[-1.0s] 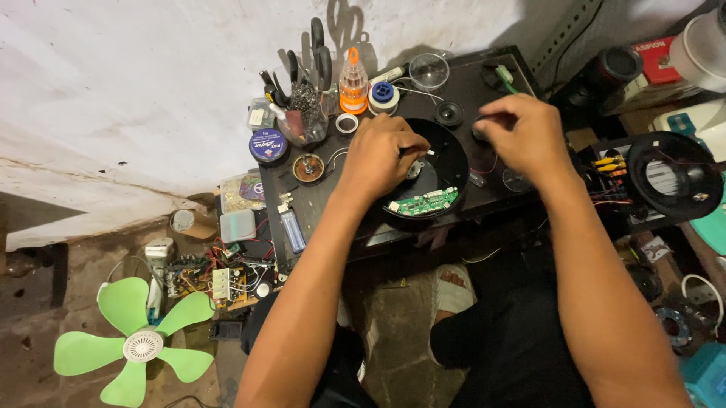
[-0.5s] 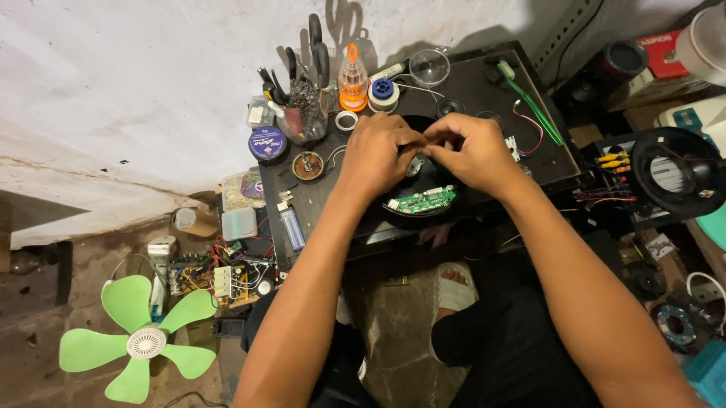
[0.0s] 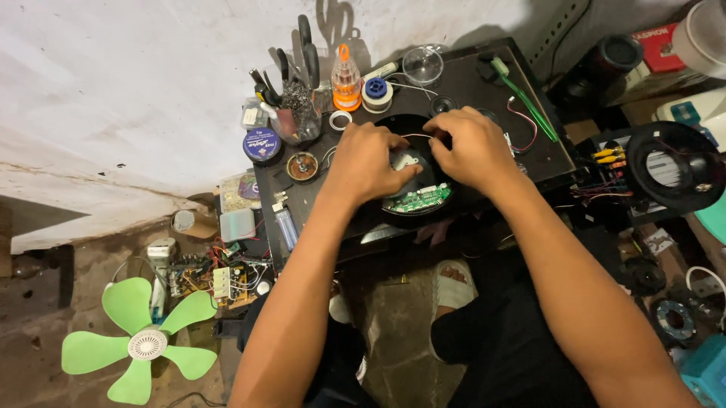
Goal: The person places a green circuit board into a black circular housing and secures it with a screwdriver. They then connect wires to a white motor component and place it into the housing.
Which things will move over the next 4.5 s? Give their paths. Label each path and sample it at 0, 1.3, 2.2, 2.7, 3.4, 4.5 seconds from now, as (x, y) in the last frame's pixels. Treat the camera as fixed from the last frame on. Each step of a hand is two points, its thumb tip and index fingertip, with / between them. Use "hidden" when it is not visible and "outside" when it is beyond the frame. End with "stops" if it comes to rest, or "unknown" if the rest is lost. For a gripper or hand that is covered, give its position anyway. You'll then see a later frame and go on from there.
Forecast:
white round motor with wires: (405, 163) (396, 134) (407, 161) stops
left hand: (414, 169)/(407, 149) (403, 143)/(399, 122) (405, 172)/(407, 150) (406, 176)/(405, 156) (388, 168)/(405, 144) (387, 157)/(350, 135)
right hand: (433, 142)/(429, 133) (481, 150)/(472, 148) (444, 170)/(444, 171) (445, 167)/(444, 168) (446, 168)/(442, 163) (443, 154)/(440, 140)

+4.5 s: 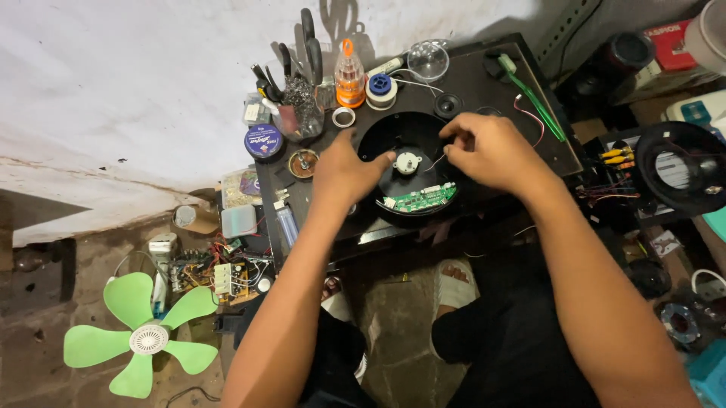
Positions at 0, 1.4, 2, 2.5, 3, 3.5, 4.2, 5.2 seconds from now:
black circular housing with green circuit board: (410, 165) (413, 147) (413, 149) (413, 149) (415, 149) (414, 149) (412, 163) (409, 166)
white round motor with wires: (406, 163) (408, 139) (408, 142) (409, 142) (411, 142) (410, 141) (409, 160) (405, 166)
left hand: (390, 156)/(353, 133) (395, 142)/(364, 123) (390, 143)/(368, 126) (391, 143)/(368, 126) (389, 138)/(375, 125) (395, 143)/(377, 125) (392, 160)/(371, 150) (385, 159)/(355, 132)
right hand: (448, 153)/(445, 139) (423, 140)/(454, 106) (423, 144)/(454, 114) (424, 145)/(454, 114) (426, 142)/(456, 113) (425, 142)/(455, 113) (421, 161)/(449, 132) (513, 139)/(520, 131)

